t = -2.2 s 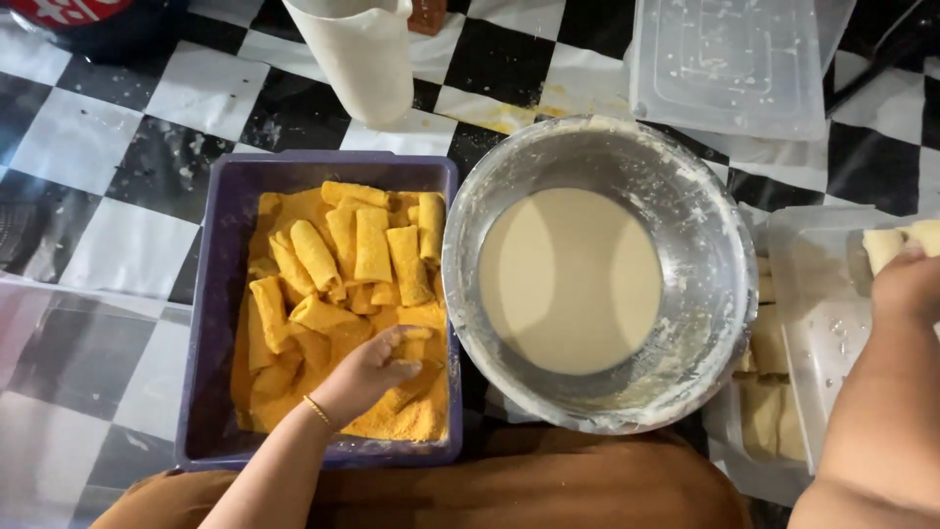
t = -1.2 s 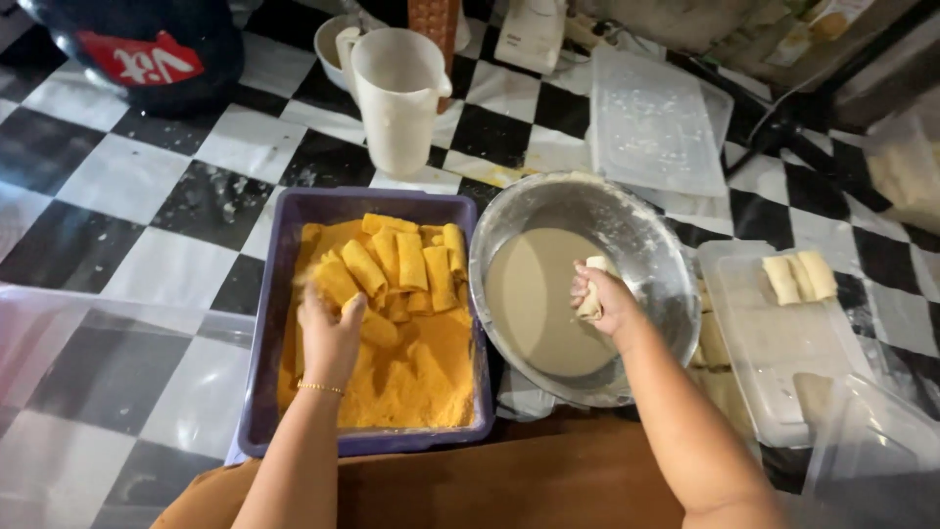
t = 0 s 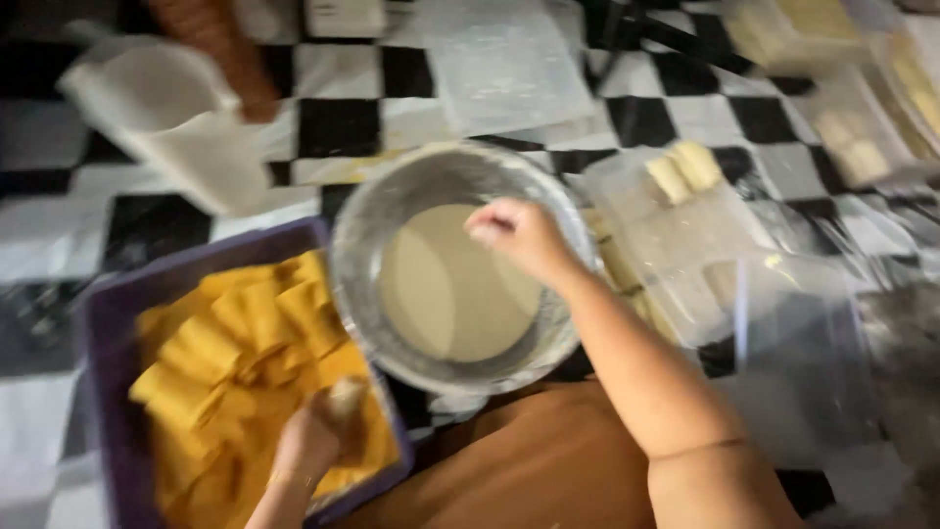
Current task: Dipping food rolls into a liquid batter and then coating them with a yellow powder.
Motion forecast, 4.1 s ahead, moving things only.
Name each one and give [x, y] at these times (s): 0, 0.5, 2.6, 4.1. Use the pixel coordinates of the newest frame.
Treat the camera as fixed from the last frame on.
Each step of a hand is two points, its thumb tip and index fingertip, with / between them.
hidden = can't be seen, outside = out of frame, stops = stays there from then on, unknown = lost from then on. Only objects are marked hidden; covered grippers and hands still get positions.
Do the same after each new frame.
food roll: [345, 400] [344, 423] [243, 401] [243, 401]
food roll: [668, 179] [675, 175] [343, 415] [245, 467]
food roll: [687, 169] hidden hidden [470, 258]
left hand: [351, 425]/[346, 408] [321, 408]/[323, 418] [354, 440]/[347, 412] [282, 460]/[265, 441]
right hand: [484, 237]/[478, 230] [669, 189]/[686, 172] [427, 282]/[415, 278] [482, 275]/[476, 254]

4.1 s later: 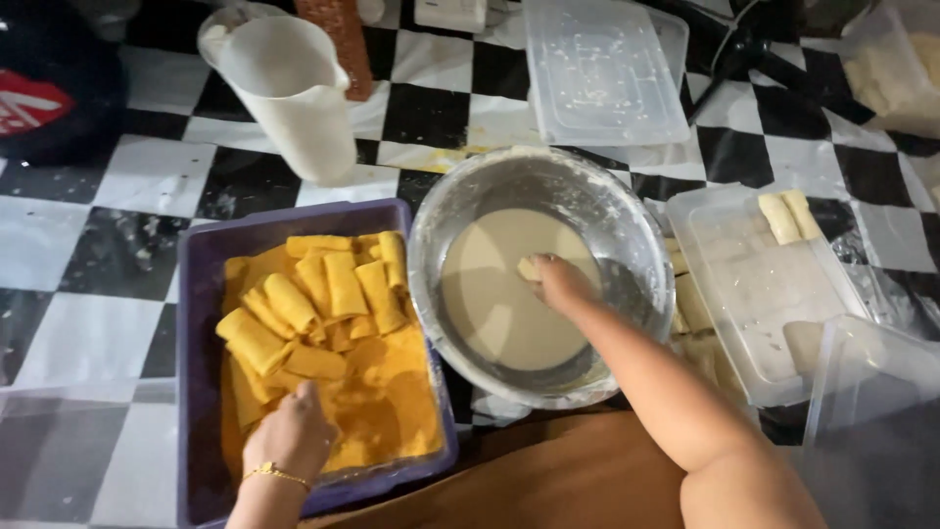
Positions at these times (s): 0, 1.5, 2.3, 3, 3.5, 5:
food roll: [294, 426] [253, 433] stops
food roll: [532, 269] [394, 382] [284, 439] stops
food roll: [778, 217] [778, 217] [760, 214] [556, 254] [534, 267] [396, 377]
left hand: [326, 427]/[313, 406] [420, 417]/[401, 381] [346, 357]/[367, 373] [397, 410]/[382, 407] [404, 413]/[387, 371] [402, 375]/[382, 368]
right hand: [538, 288]/[535, 266] [455, 313]/[445, 305] [754, 223]/[759, 213] [558, 270]/[564, 244] [519, 254]/[526, 249] [753, 225]/[757, 209]

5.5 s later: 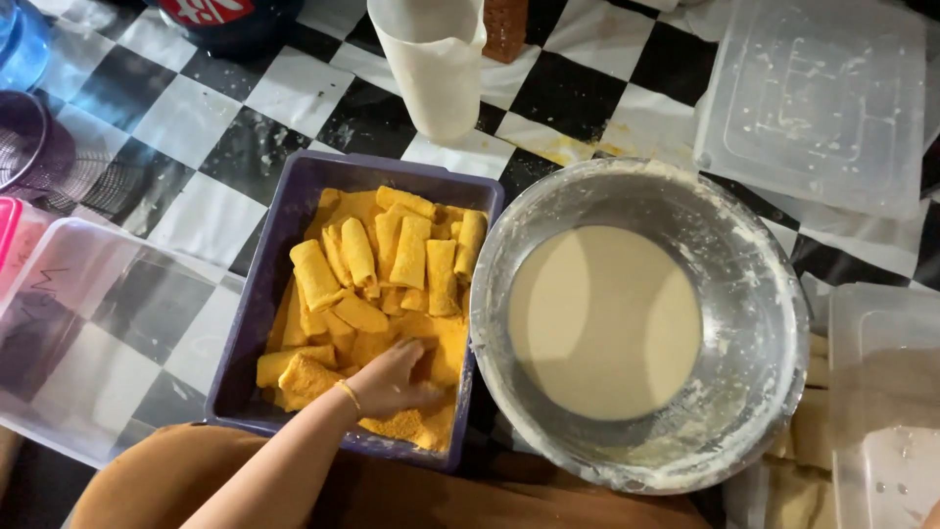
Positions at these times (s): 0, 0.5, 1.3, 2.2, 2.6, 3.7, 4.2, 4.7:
food roll: [423, 367] [443, 370] [402, 404] [391, 410] stops
food roll: outside outside [578, 339] [409, 386] [428, 354] [444, 359] [435, 345] [408, 356]
left hand: [431, 386]/[431, 349] [429, 400]/[443, 355] [428, 432]/[421, 407] [440, 345]/[444, 344] [436, 373]/[432, 360] [440, 393]/[443, 353] [425, 337]/[415, 334] [407, 339]/[411, 324]

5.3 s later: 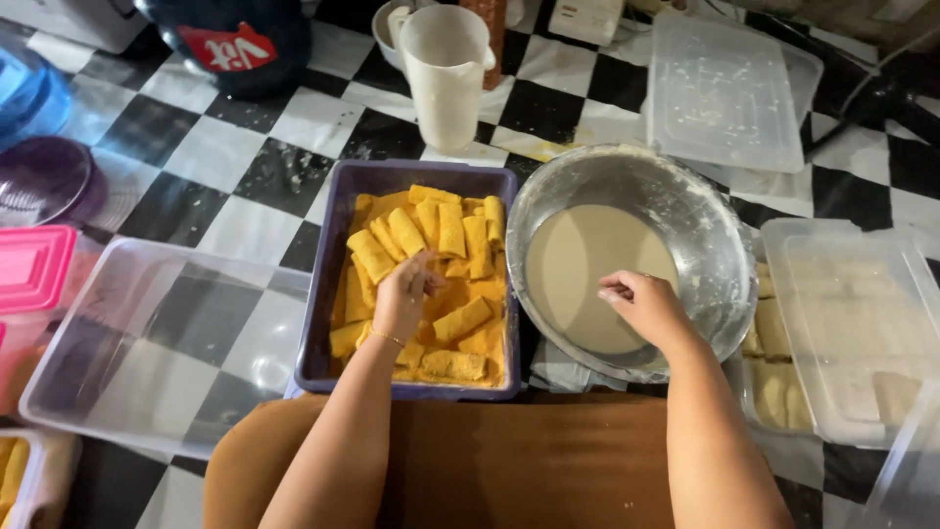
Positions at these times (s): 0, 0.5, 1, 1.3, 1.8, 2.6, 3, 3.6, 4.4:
food roll: [350, 338] [350, 338] [350, 338] [350, 338] [350, 338] [350, 338] [340, 346] [298, 335] [236, 422]
yellow coated roll: [366, 285] [370, 295] [396, 316] [403, 289] [203, 350] [248, 394] [269, 415] stops
left hand: [424, 271]/[440, 253] [418, 327]/[414, 313] [392, 302]/[390, 300] [395, 315]/[379, 273] [213, 371]/[198, 353] [322, 339]/[324, 338] [358, 352]/[357, 330] [320, 354]/[321, 324] [248, 431]/[239, 416]
right hand: [604, 298]/[601, 287] [602, 296]/[599, 284] [614, 296]/[610, 284] [614, 296]/[611, 284] [625, 293]/[628, 285] [602, 297]/[604, 289] [605, 301]/[605, 292] [614, 306]/[615, 298] [628, 296]/[627, 285]

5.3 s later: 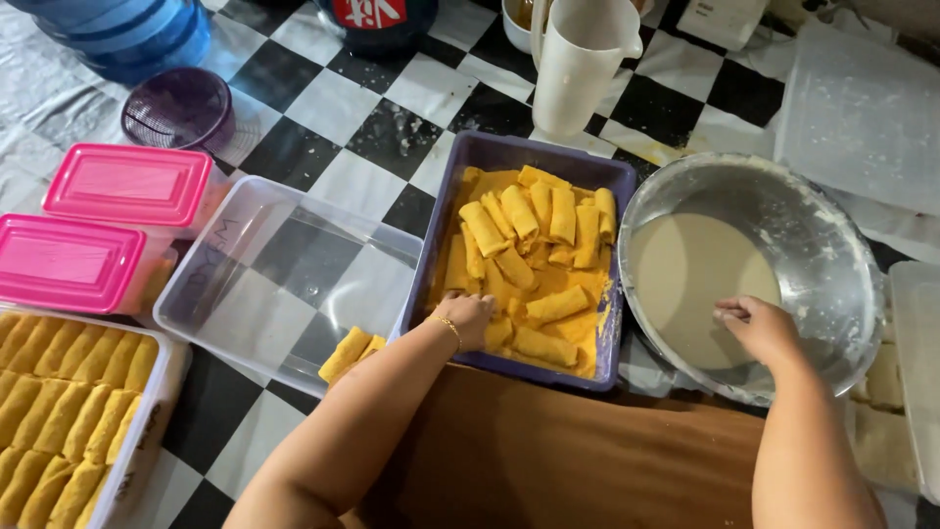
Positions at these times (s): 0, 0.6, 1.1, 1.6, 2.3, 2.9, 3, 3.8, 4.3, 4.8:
yellow coated roll: [483, 228] [483, 228] [483, 228] [483, 228] [483, 228] [484, 217] [490, 217] [296, 318] [299, 344] [295, 346]
food roll: [488, 326] [482, 274] [315, 302] [322, 341] [318, 349] [315, 357] stops
yellow coated roll: [498, 216] [498, 216] [498, 216] [498, 216] [498, 216] [498, 216] [498, 216] [498, 216] [498, 216] [468, 237]
left hand: [477, 339]/[486, 321] [478, 291]/[488, 252] [325, 304]/[324, 266] [338, 344]/[323, 327] [392, 280]/[391, 263] [493, 233]/[468, 210] [500, 238]/[485, 210] [298, 319]/[298, 305] [306, 337]/[307, 329] [473, 240]/[457, 248]

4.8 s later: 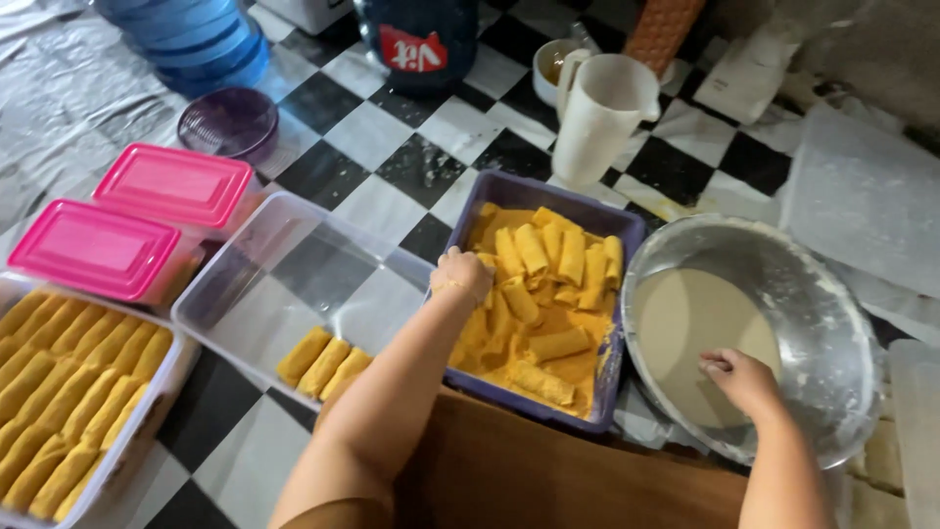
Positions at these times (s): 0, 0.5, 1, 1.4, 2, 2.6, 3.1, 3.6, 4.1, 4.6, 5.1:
yellow coated roll: [483, 269] [501, 275] [473, 270] [494, 298] [366, 259] [282, 341] stops
yellow coated roll: [454, 290] [454, 290] [454, 290] [454, 290] [454, 290] [454, 290] [454, 290] [475, 286] [500, 294] [321, 274] [248, 320]
left hand: [488, 272]/[472, 278] [500, 289]/[489, 281] [486, 260]/[486, 266] [502, 275]/[503, 279] [383, 262]/[370, 237] [293, 346]/[283, 327] [313, 311]/[288, 294] [482, 293]/[469, 296] [496, 310]/[491, 275] [333, 275]/[323, 232] [256, 315]/[257, 313]

